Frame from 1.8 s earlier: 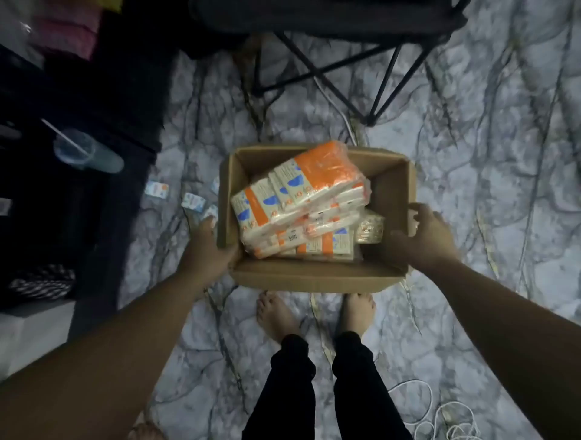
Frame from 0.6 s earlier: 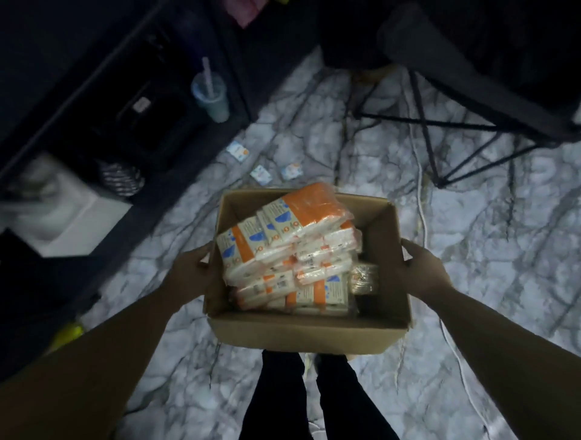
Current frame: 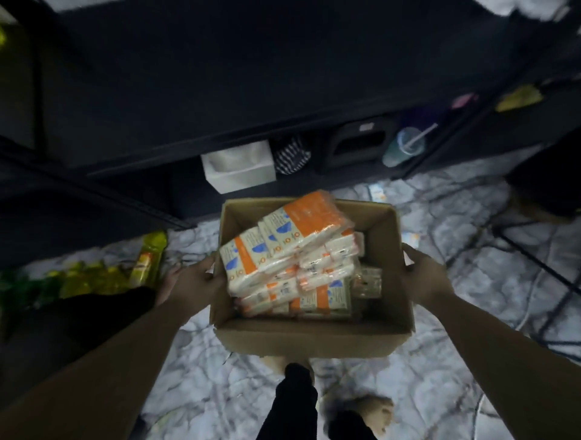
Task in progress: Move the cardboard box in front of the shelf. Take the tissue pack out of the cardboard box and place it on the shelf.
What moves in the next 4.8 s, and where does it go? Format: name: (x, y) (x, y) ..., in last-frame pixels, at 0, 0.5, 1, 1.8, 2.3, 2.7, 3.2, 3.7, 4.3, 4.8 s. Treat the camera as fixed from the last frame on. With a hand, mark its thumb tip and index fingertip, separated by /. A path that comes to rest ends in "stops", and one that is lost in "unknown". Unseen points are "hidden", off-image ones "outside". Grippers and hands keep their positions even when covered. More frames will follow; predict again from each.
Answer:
open cardboard box: (311, 277) (286, 252) (289, 256) (288, 258) (288, 258) (288, 258) (288, 258) (288, 258) (288, 258) hidden
orange and white tissue pack: (284, 239) (251, 227) (257, 236) (265, 238) (299, 222) (300, 222) (315, 214) outside hidden hidden
orange and white tissue pack: (309, 261) (274, 242) (274, 254) (262, 247) (254, 242) (234, 240) (179, 236) outside hidden hidden
orange and white tissue pack: (298, 286) (252, 250) (255, 257) (224, 253) (224, 253) (224, 253) (224, 253) (224, 253) hidden hidden
orange and white tissue pack: (313, 301) (286, 271) (288, 277) (292, 279) (292, 279) (292, 279) (292, 279) (292, 279) hidden hidden
left hand: (226, 269)/(229, 258) (207, 273)/(206, 266) unknown
right hand: (394, 260)/(395, 243) (347, 222)/(345, 209) (339, 222)/(342, 211) (268, 263)/(265, 207) (299, 250)/(322, 211) (301, 250)/(328, 214) (313, 248)/(335, 210) (300, 170)/outside unknown

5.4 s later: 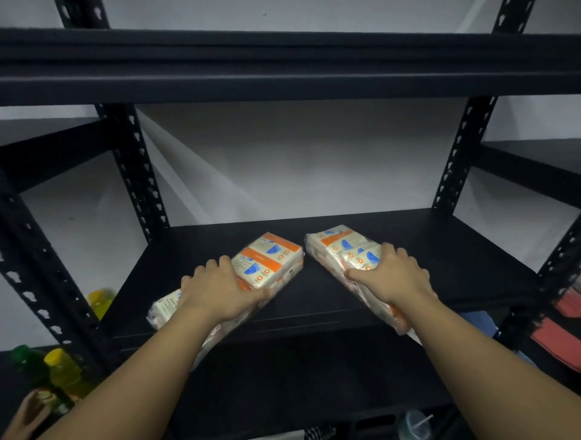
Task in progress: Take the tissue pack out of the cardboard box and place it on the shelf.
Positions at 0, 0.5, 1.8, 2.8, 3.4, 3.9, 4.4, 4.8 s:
orange and white tissue pack: (359, 268) (372, 245) (350, 216) stops
orange and white tissue pack: (234, 286) (266, 275) (313, 264) (293, 276) (301, 265) (301, 266) (349, 261) (435, 258)
left hand: (274, 290)/(229, 268) (297, 281)/(260, 256) (321, 287)/(296, 245) (261, 304)/(265, 244) (261, 290)/(245, 244) (251, 290)/(240, 255) (297, 276)/(291, 245) (375, 259)/(375, 232)
right hand: (345, 269)/(382, 248) (361, 247)/(392, 232) (329, 268)/(312, 237) (333, 288)/(306, 252) (337, 280)/(340, 241) (348, 284)/(351, 250) (399, 287)/(403, 251) (486, 296)/(497, 263)

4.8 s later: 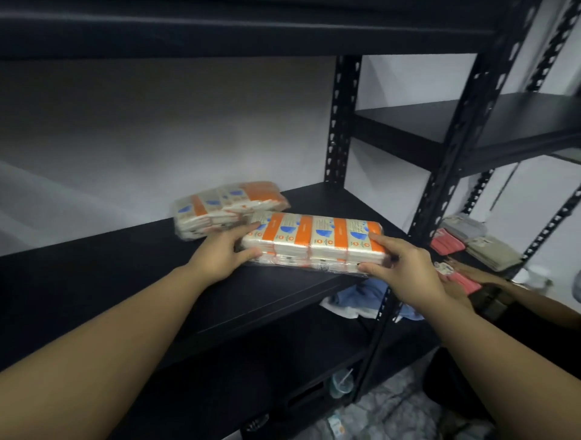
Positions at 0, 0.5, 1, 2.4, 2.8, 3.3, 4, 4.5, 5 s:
orange and white tissue pack: (313, 241) (340, 234) (335, 235) (330, 205) (330, 205) (340, 202) stops
left hand: (259, 252)/(257, 221) (288, 235)/(284, 200) (272, 249)/(265, 234) (277, 247)/(268, 234) (313, 242)/(297, 224) (289, 258)/(277, 241) (226, 380)/(222, 348) outside outside
right hand: (362, 271)/(370, 235) (377, 259)/(394, 230) (319, 243)/(320, 206) (310, 187)/(332, 178) (319, 204)/(333, 187) (302, 233)/(304, 216) (272, 359)/(272, 347) outside outside

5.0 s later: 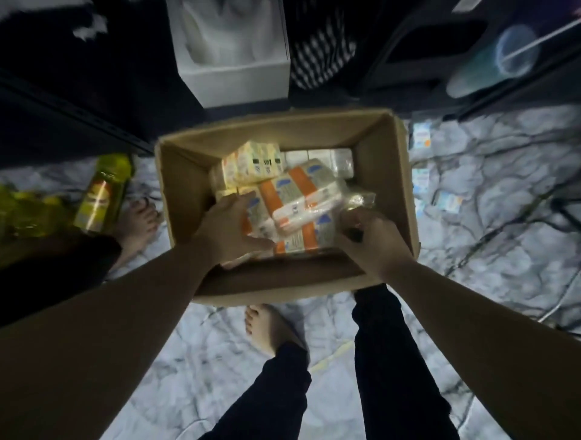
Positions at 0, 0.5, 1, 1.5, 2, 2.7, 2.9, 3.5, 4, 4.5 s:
orange and white tissue pack: (281, 204) (284, 204) (313, 218) (356, 219) (379, 185) hidden hidden hidden hidden hidden
orange and white tissue pack: (295, 241) (295, 241) (295, 241) (278, 234) (270, 234) hidden hidden hidden hidden hidden
left hand: (275, 245)/(251, 193) (266, 241)/(261, 200) (276, 241)/(254, 161) (255, 302)/(247, 290) (286, 275)/(269, 203) unknown
right hand: (338, 234)/(343, 230) (311, 223)/(317, 186) (309, 244)/(296, 174) (342, 221)/(362, 185) (372, 216)/(414, 126) unknown

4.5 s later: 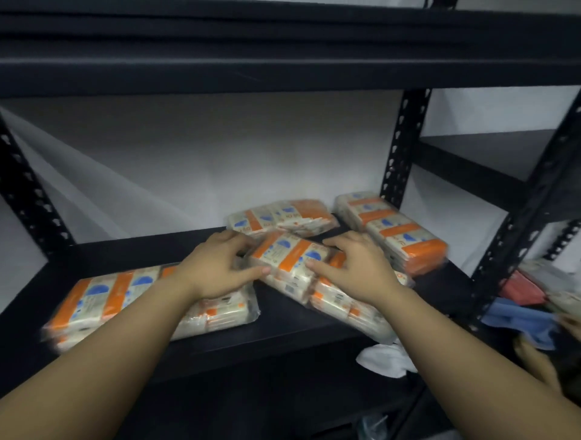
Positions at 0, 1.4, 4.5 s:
orange and white tissue pack: (392, 231) (385, 228) (388, 245)
orange and white tissue pack: (322, 277) (331, 277) (400, 206)
left hand: (269, 268)/(259, 245) (328, 257)/(319, 236) (359, 200)/(368, 178)
right hand: (309, 260)/(321, 242) (377, 243)/(392, 225) (414, 235)/(426, 207)

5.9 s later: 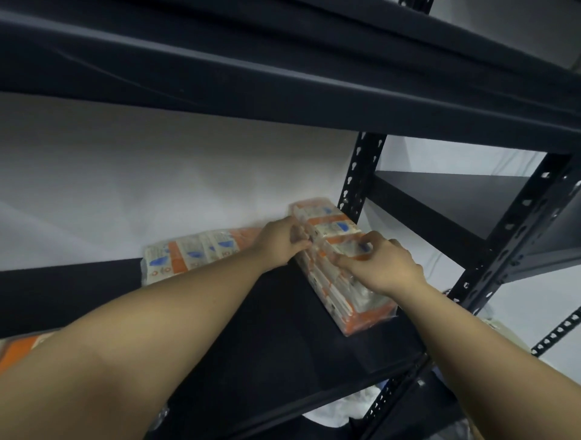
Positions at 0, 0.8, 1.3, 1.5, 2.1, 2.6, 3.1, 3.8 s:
orange and white tissue pack: (23, 352) (23, 352) (23, 352) (23, 352) (23, 352) (80, 350) (175, 338) (172, 338)
left hand: (309, 243)/(303, 228) (318, 255)/(312, 240) (319, 256)/(311, 239) (329, 267)/(315, 252) (207, 332)/(205, 302) outside (94, 375)/(93, 345) outside/(87, 340)
right hand: (329, 252)/(357, 240) (323, 231)/(347, 220) (335, 231)/(352, 216) (343, 255)/(363, 229) (243, 366)/(249, 331) (104, 399)/(124, 342) outside/(117, 315) outside/(123, 334)

